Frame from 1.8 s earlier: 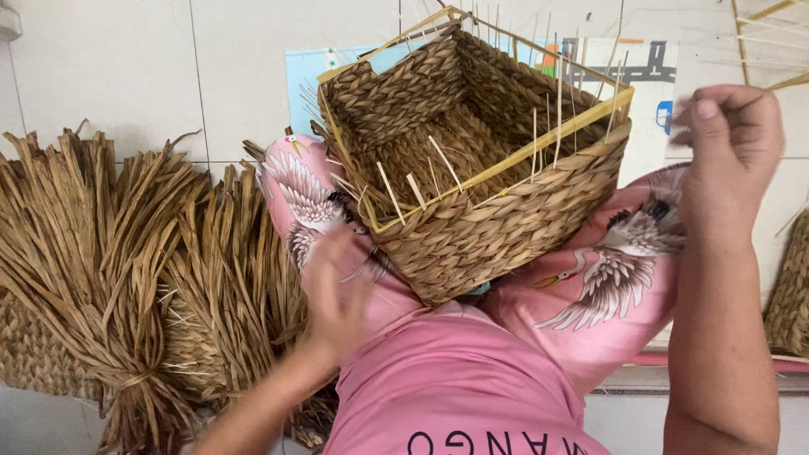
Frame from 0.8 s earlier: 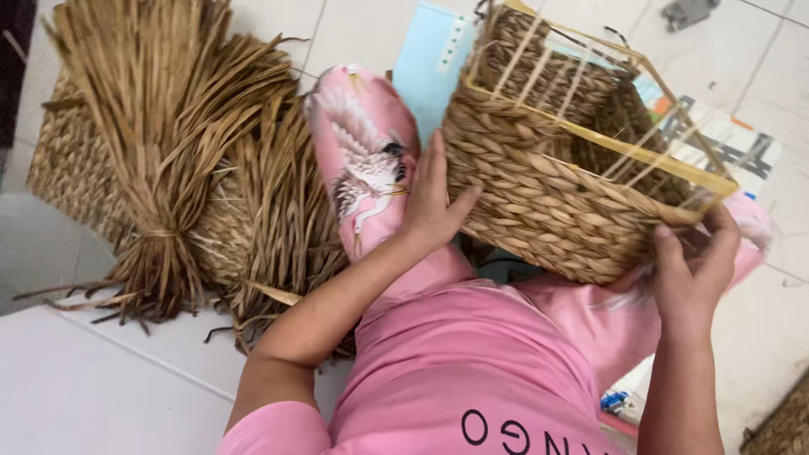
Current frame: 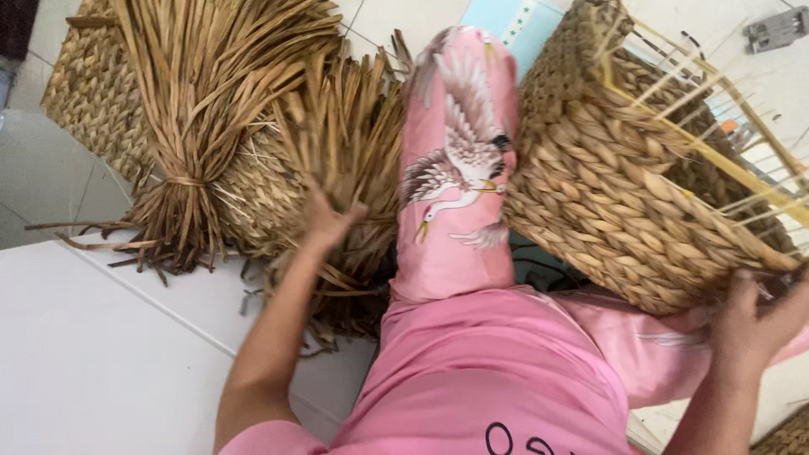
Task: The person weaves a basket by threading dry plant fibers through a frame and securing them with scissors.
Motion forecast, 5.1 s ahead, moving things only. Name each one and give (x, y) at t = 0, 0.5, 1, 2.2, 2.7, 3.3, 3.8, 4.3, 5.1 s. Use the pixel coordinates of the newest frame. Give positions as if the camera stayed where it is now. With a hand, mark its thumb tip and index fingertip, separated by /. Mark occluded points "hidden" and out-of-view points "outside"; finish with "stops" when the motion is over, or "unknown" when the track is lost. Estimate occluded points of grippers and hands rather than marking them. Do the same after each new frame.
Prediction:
woven basket with yellow frame: (651, 171) (647, 166) (644, 178) (651, 162) (683, 146) (683, 146) (683, 146) (667, 143) (667, 144)
loose bundle of dry plant fibers: (341, 183) (349, 179) (237, 148) (284, 143) stops
single dry fiber strand: hidden hidden hidden hidden (356, 81) (660, 241) outside (785, 310) (789, 297)
left hand: (368, 207)/(306, 173) (364, 218)/(317, 178) (194, 157)/(189, 128) (350, 118)/(342, 114) (347, 111)/(351, 100) (371, 210)/(376, 202) (425, 128)/(437, 119) (772, 155)/(772, 155) (676, 188)/(684, 172)
right hand: (741, 274)/(795, 258) (751, 288)/(764, 269) (759, 292)/(769, 275) (731, 282)/(803, 269) (772, 259)/outside outside outside (702, 243)/(715, 220) (708, 194)/(717, 193)

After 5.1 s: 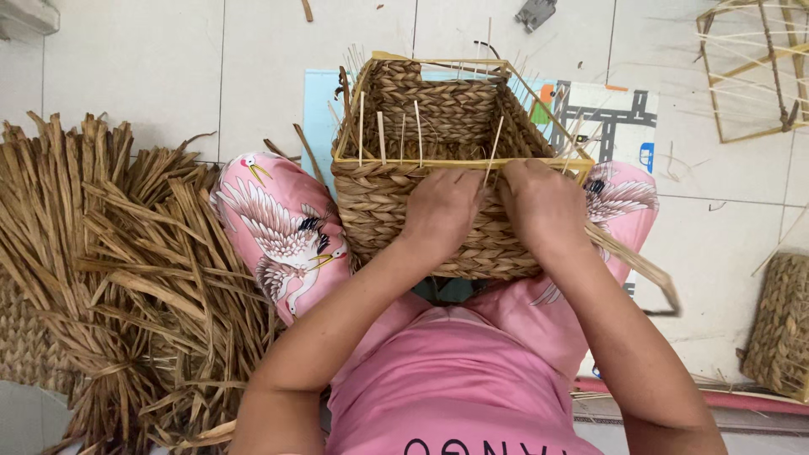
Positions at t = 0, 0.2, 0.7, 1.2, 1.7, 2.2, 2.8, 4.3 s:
single dry fiber strand: (600, 238) (500, 182) (490, 185) (494, 185) (606, 234) (600, 223) (601, 234) (507, 297)
left hand: (481, 193)/(478, 179) (482, 191)/(474, 186) (469, 188)/(459, 176) (474, 185)/(480, 169) (474, 192)/(472, 189) (450, 220)/(446, 217) (424, 219)/(420, 220) (492, 208)/(498, 200)

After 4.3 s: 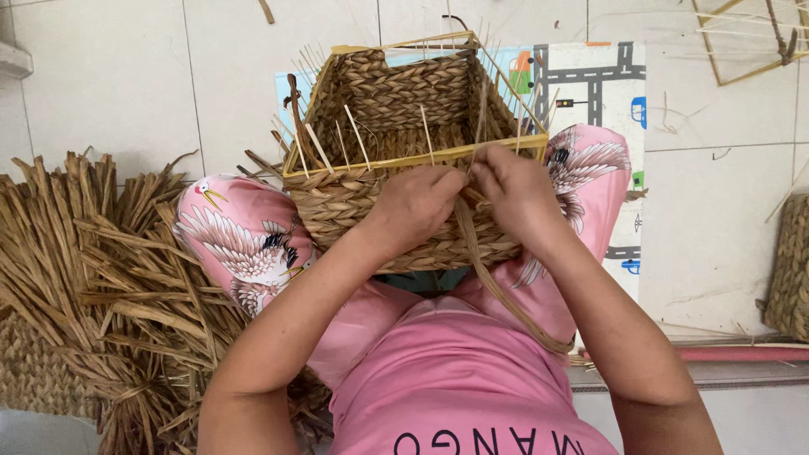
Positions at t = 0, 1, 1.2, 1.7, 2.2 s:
woven basket with yellow frame: (415, 154) (396, 159) (405, 151) stops
single dry fiber strand: (487, 278) (502, 259) (504, 236) stops
single dry fiber strand: hidden hidden hidden (162, 278) outside
left hand: (453, 192)/(457, 182) (456, 169)/(453, 159) (208, 194)/(185, 170) (181, 307)/(186, 312) (242, 328)/(228, 335)
right hand: (480, 174)/(478, 164) (515, 180)/(529, 182) (583, 176)/(591, 182) (560, 185)/(573, 188) (356, 344)/(335, 306)

